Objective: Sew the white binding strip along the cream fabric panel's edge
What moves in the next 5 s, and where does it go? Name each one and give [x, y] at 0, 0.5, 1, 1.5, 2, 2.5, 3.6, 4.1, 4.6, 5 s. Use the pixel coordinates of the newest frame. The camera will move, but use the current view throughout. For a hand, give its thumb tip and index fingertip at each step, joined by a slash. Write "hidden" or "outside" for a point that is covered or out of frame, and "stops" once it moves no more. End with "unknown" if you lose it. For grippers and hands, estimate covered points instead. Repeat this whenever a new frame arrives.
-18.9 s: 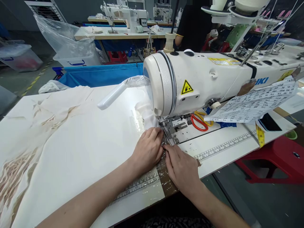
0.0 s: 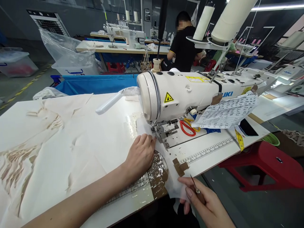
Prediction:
cream fabric panel: [170, 172] [165, 170] [165, 166] [161, 161] [157, 162] [154, 162] [151, 143] [152, 144] [154, 146] [153, 146]
wooden-handled awl: [199, 194] [195, 195] [192, 196] [179, 187] hidden hidden [164, 145] stops
left hand: [153, 147]/[155, 138] [152, 148]/[156, 139] [153, 146]/[156, 137] [155, 151]/[159, 143] unknown

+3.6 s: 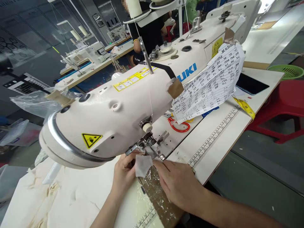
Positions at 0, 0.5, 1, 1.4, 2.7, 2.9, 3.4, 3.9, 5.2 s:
cream fabric panel: [143, 165] [144, 166] [146, 167] [147, 167] [174, 191] [174, 192] [173, 197] [176, 207] [159, 198]
wooden-handled awl: [158, 160] [156, 160] [156, 160] [157, 160] hidden hidden hidden [194, 211] [165, 177]
left hand: [141, 158]/[141, 158] [140, 157]/[141, 156] [140, 157]/[141, 155] [141, 157]/[142, 154] [142, 170]/[150, 156] [141, 172]/[150, 157] [140, 169]/[146, 155] [141, 168]/[148, 155] [137, 166]/[143, 157]

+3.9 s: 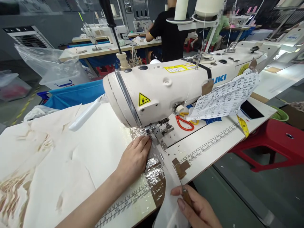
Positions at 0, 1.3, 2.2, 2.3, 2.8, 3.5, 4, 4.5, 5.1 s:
cream fabric panel: [170, 187] [159, 176] [141, 182] [144, 164] [150, 158] stops
wooden-handled awl: [185, 193] [168, 160] [137, 174] [128, 191] [159, 147] stops
left hand: [145, 149]/[152, 141] [142, 146]/[150, 140] [148, 143]/[150, 141] [148, 138]/[147, 143] [147, 136]/[147, 139] stops
right hand: [179, 195]/[171, 195] [165, 162]/[158, 157] [144, 179]/[132, 170] [139, 192]/[127, 181] [164, 153]/[159, 146] [163, 153]/[158, 146] stops

